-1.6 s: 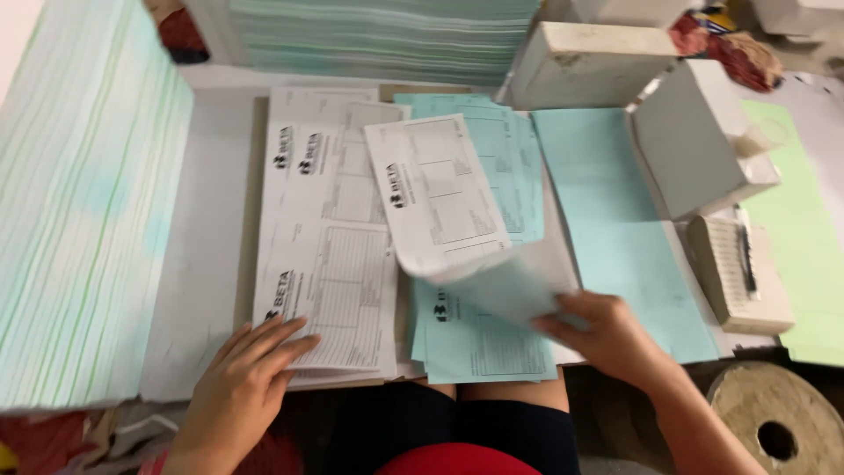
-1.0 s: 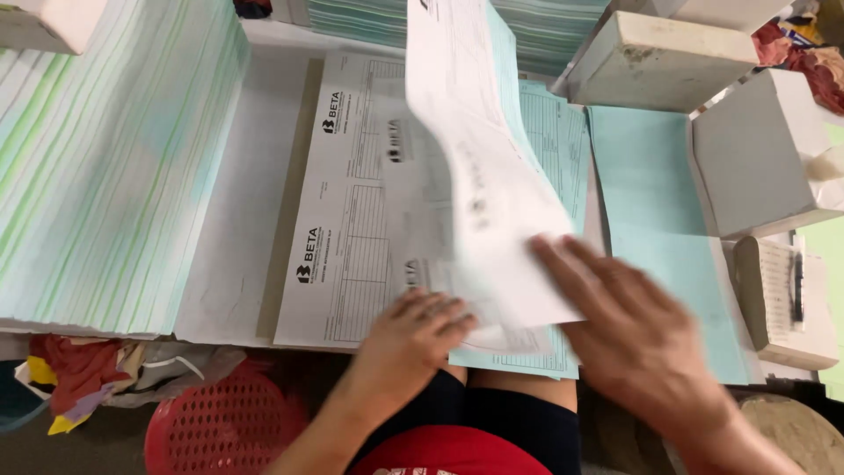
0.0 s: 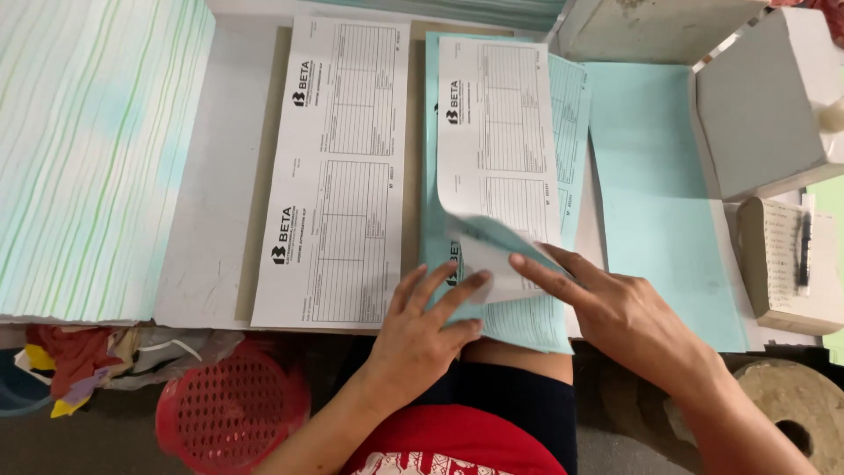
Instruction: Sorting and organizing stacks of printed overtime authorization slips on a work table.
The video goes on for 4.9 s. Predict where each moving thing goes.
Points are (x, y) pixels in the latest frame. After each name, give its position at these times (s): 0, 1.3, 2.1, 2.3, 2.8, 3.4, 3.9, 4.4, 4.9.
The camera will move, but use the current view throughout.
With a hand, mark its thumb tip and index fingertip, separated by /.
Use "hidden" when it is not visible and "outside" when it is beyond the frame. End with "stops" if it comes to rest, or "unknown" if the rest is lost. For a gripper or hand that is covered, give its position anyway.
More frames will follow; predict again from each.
bundle of white and blue slips: (498, 165) (681, 171) (660, 88) (508, 155) (516, 133) (489, 185) (647, 131) (655, 120) (656, 125)
white printed slip: (336, 165) (336, 165) (405, 176) (407, 203) (444, 212) (399, 191) hidden hidden hidden
white printed slip: hidden hidden (332, 188) (332, 188) (332, 188) (332, 188) (332, 188) (344, 185) (351, 198)
left hand: (473, 340)/(471, 332) (360, 342)/(362, 309) (465, 309)/(495, 283) (496, 343)/(510, 321) (499, 353)/(490, 340) (509, 330)/(507, 324) (338, 342)/(340, 322) (334, 339)/(319, 327) (330, 289)/(307, 238)
right hand: (590, 300)/(527, 259) (780, 219)/(758, 205) (746, 195)/(746, 199) (562, 282)/(561, 271) (658, 206)/(623, 179) (542, 330)/(528, 295) (709, 199)/(734, 178) (703, 170)/(734, 138) (717, 158)/(778, 111)

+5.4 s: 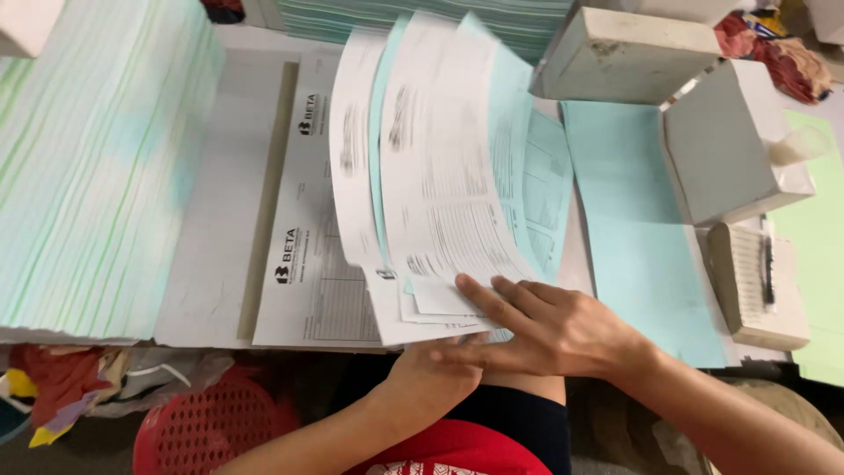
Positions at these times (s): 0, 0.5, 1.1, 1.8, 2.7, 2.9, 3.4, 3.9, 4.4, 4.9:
bundle of white and blue slips: (442, 185) (438, 197) (534, 192) (589, 160) (471, 214) (469, 210) (471, 206) (589, 165) (606, 153) (602, 157)
white printed slip: (310, 211) (310, 211) (310, 211) (326, 214) (424, 321) (428, 309) hidden hidden hidden hidden
left hand: (468, 359)/(467, 348) (485, 341)/(481, 325) (373, 376)/(369, 313) (325, 349)/(317, 340) (473, 363)/(474, 356) (480, 344)/(481, 335) (491, 331)/(483, 312) (359, 362)/(367, 322) (350, 357)/(349, 348) (350, 317)/(337, 307)
right hand: (492, 322)/(448, 330) (511, 347)/(497, 306) (600, 243)/(606, 208) (657, 189)/(654, 167) (512, 332)/(490, 304) (507, 352)/(492, 304) (513, 342)/(504, 311) (651, 195)/(651, 169) (681, 173)/(685, 145) (665, 174)/(680, 112)

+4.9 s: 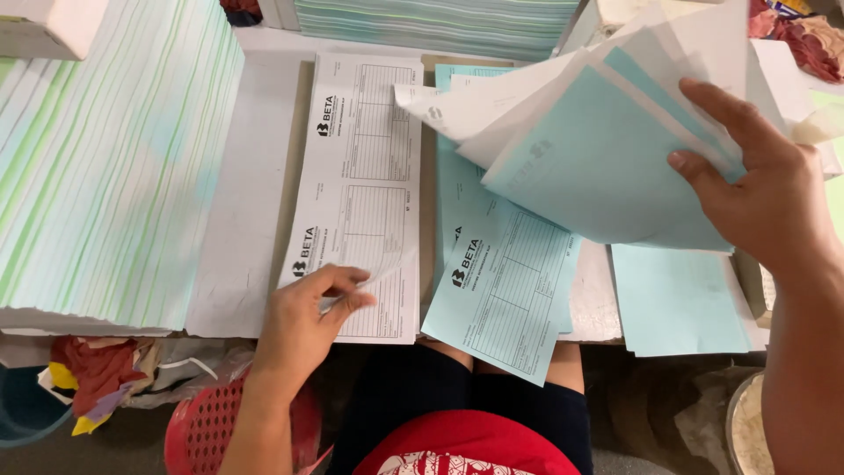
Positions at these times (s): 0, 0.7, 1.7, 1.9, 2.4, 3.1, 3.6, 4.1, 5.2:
bundle of white and blue slips: (613, 139) (456, 152) (488, 181) (485, 171) (476, 103) (453, 137) (445, 182) (456, 205) (451, 263)
white printed slip: (359, 191) (465, 292) hidden hidden hidden hidden hidden hidden hidden
left hand: (368, 299)/(356, 290) (495, 355)/(501, 338) (521, 290)/(518, 278) (528, 287)/(530, 250) (446, 231)/(403, 184) (266, 197)/(234, 162) (294, 256)/(251, 206) (296, 253)/(268, 228) (273, 256)/(256, 240)
right hand: (676, 153)/(690, 91) (538, 288)/(543, 287) (539, 303)/(547, 277) (548, 277)/(551, 263) (586, 97)/(593, 78) (716, 221)/(717, 219) (605, 270)/(641, 246) (571, 279)/(596, 278) (582, 290)/(600, 288)

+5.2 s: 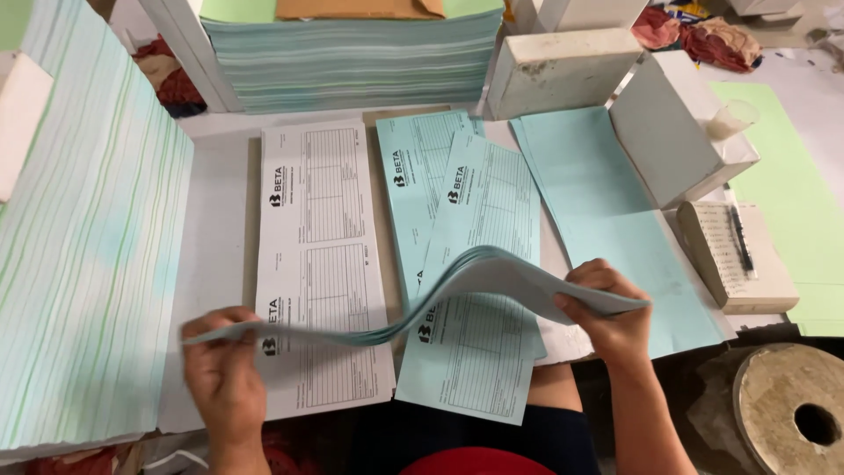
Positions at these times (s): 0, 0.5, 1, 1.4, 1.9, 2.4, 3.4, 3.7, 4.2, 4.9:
bundle of white and blue slips: (429, 297) (460, 284) (635, 228) (611, 219) stops
bundle of white and blue slips: hidden hidden hidden hidden hidden hidden (293, 271) (281, 278) (302, 247) (469, 228)
blue printed slip: (477, 270) (477, 270) (471, 251) (464, 233) (481, 221) (473, 223) (394, 260) (394, 260) (394, 260) hidden
left hand: (247, 333)/(227, 322) (288, 271)/(246, 249) (471, 339)/(467, 288) (473, 320)/(447, 268) (476, 311)/(445, 259) (479, 311)/(446, 261) outside outside (323, 446)/(318, 389) (305, 419)/(306, 408)
right hand: (558, 299)/(574, 295) (611, 308)/(616, 292) (699, 322)/(710, 310) (683, 311)/(767, 318) (701, 341)/(673, 308) (551, 303)/(557, 283) (317, 440)/(299, 388) (291, 426)/(295, 408) (347, 347)/(320, 322) (499, 363)/(494, 351)

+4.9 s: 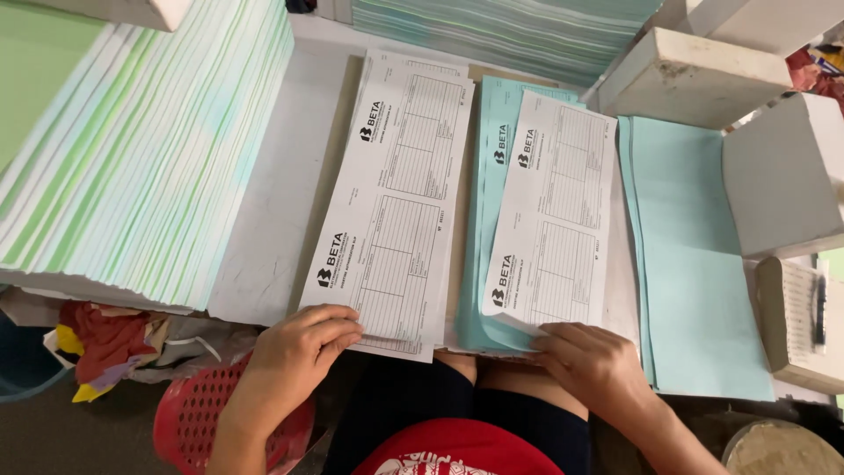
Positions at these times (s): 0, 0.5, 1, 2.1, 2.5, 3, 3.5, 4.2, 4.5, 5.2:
bundle of white and blue slips: (551, 218) (546, 186) (421, 205) (551, 223) (590, 200) (428, 202) (494, 161) (569, 220) (598, 200) (436, 202)
left hand: (354, 343)/(355, 334) (358, 333)/(338, 328) (353, 333)/(324, 282) (358, 339)/(353, 327) (363, 335)/(357, 321) (364, 328)/(361, 306) (366, 329)/(354, 292) (361, 328)/(363, 320) (369, 330)/(364, 322) (379, 325)/(354, 258)
right hand: (544, 351)/(542, 339) (542, 293)/(509, 251) (405, 327)/(396, 318) (569, 354)/(571, 343) (651, 269)/(640, 224) (407, 335)/(410, 323) (545, 282)/(532, 249) (573, 346)/(572, 330) (616, 269)/(615, 241) (427, 317)/(439, 304)

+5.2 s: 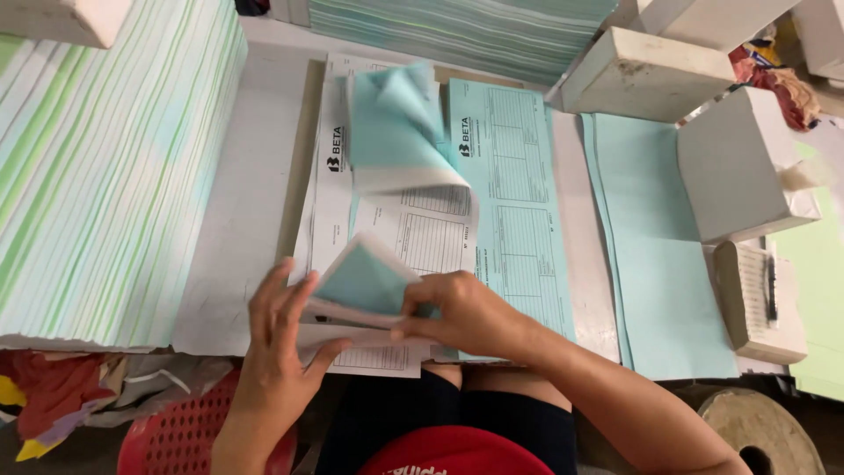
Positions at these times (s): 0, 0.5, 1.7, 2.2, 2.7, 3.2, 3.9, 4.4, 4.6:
bundle of white and blue slips: (402, 211) (509, 220) (427, 175) (490, 194) (532, 216) (527, 222) (579, 211) (404, 218) (408, 195)
left hand: (352, 344)/(319, 277) (329, 364)/(330, 355) (338, 354)/(339, 342) (366, 384)/(355, 327) (354, 362)/(352, 350) (367, 361)/(344, 353) (356, 345)/(349, 339) (365, 345)/(365, 336) (372, 338)/(355, 315)
right hand: (402, 332)/(413, 316) (543, 358)/(545, 353) (435, 340)/(436, 309) (571, 293)/(564, 269) (557, 362)/(554, 360) (561, 336)/(571, 322) (637, 269)/(652, 238) (413, 354)/(407, 323) (446, 300)/(428, 289)

